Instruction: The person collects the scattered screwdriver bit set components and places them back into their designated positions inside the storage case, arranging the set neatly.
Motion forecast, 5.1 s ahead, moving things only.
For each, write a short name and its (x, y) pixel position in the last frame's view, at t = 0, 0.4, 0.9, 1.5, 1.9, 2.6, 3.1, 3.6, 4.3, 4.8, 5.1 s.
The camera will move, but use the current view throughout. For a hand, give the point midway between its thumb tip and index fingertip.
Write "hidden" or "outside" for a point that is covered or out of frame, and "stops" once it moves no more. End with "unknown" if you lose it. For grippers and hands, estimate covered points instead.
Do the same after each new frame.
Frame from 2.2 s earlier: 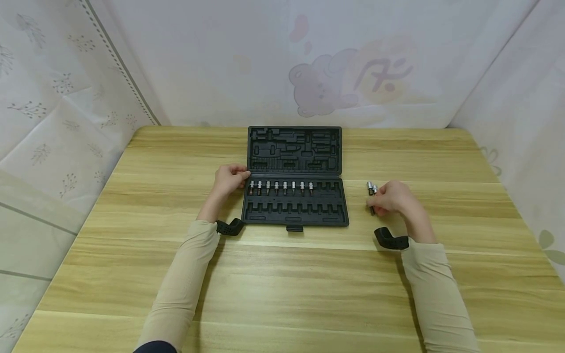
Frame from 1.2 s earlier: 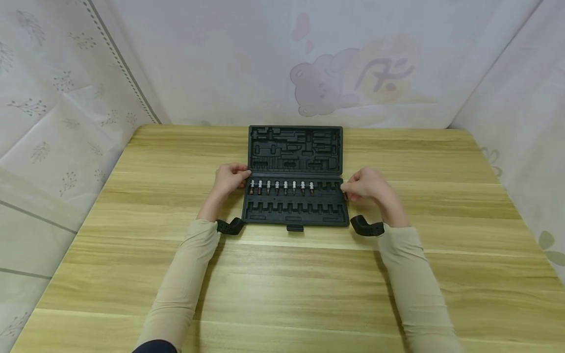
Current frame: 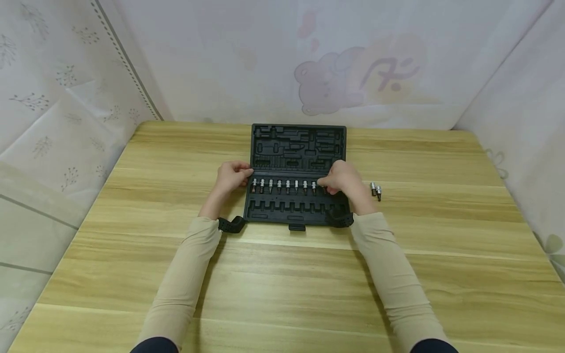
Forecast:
right hand: (335, 186) (337, 183) (336, 184) (338, 185) (338, 186) (336, 186) (347, 183) (368, 182) (391, 188) (394, 193) (393, 194)

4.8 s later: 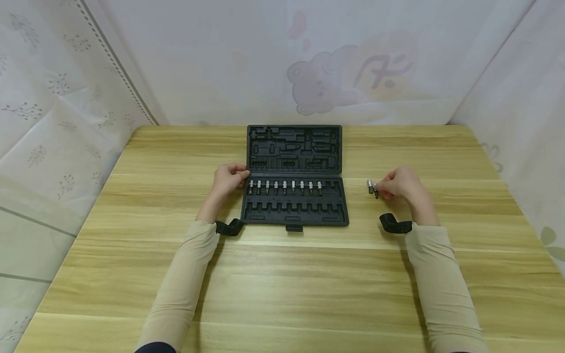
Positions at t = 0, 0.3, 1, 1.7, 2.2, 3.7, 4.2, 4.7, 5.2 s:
silver and black socket bit: (376, 191) (376, 191) (376, 192) (360, 188) (345, 187) (329, 187) stops
right hand: (390, 190) (389, 191) (388, 192) (371, 187) (356, 184) (342, 186) (342, 183) (343, 184) (344, 178)

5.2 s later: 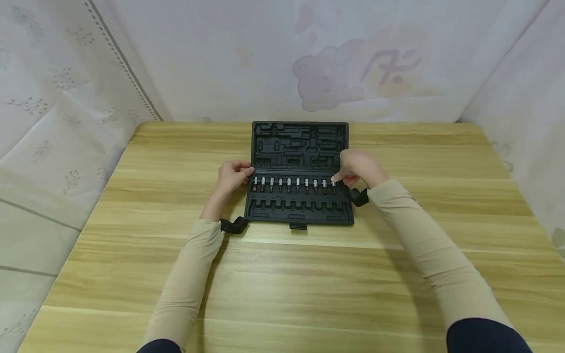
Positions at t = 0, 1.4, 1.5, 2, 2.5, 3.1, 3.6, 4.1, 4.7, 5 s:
silver and black socket bit: hidden (376, 188) (376, 188) (376, 188) (375, 186) (376, 186) (370, 186) (358, 186) (344, 185) (342, 185)
right hand: (349, 176) (365, 175) (369, 175) (384, 177) (387, 181) (387, 184) (383, 182) (371, 183) (356, 180) (355, 182)

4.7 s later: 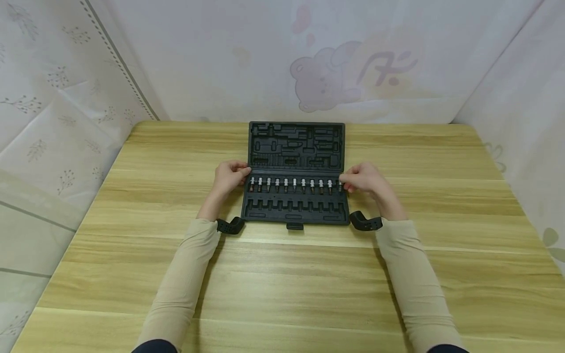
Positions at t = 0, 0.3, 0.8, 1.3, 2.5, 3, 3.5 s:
left hand: (259, 167) (259, 166) (259, 167) (259, 167) (259, 134) stops
right hand: (352, 180) (352, 182) (353, 184) (351, 181) (354, 139) stops

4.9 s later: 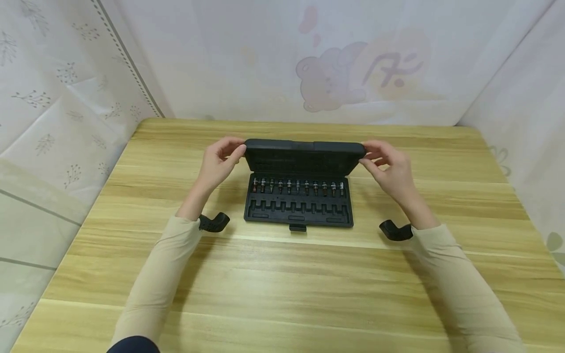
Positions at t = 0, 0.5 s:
left hand: (254, 146) (254, 168)
right hand: (372, 153) (373, 174)

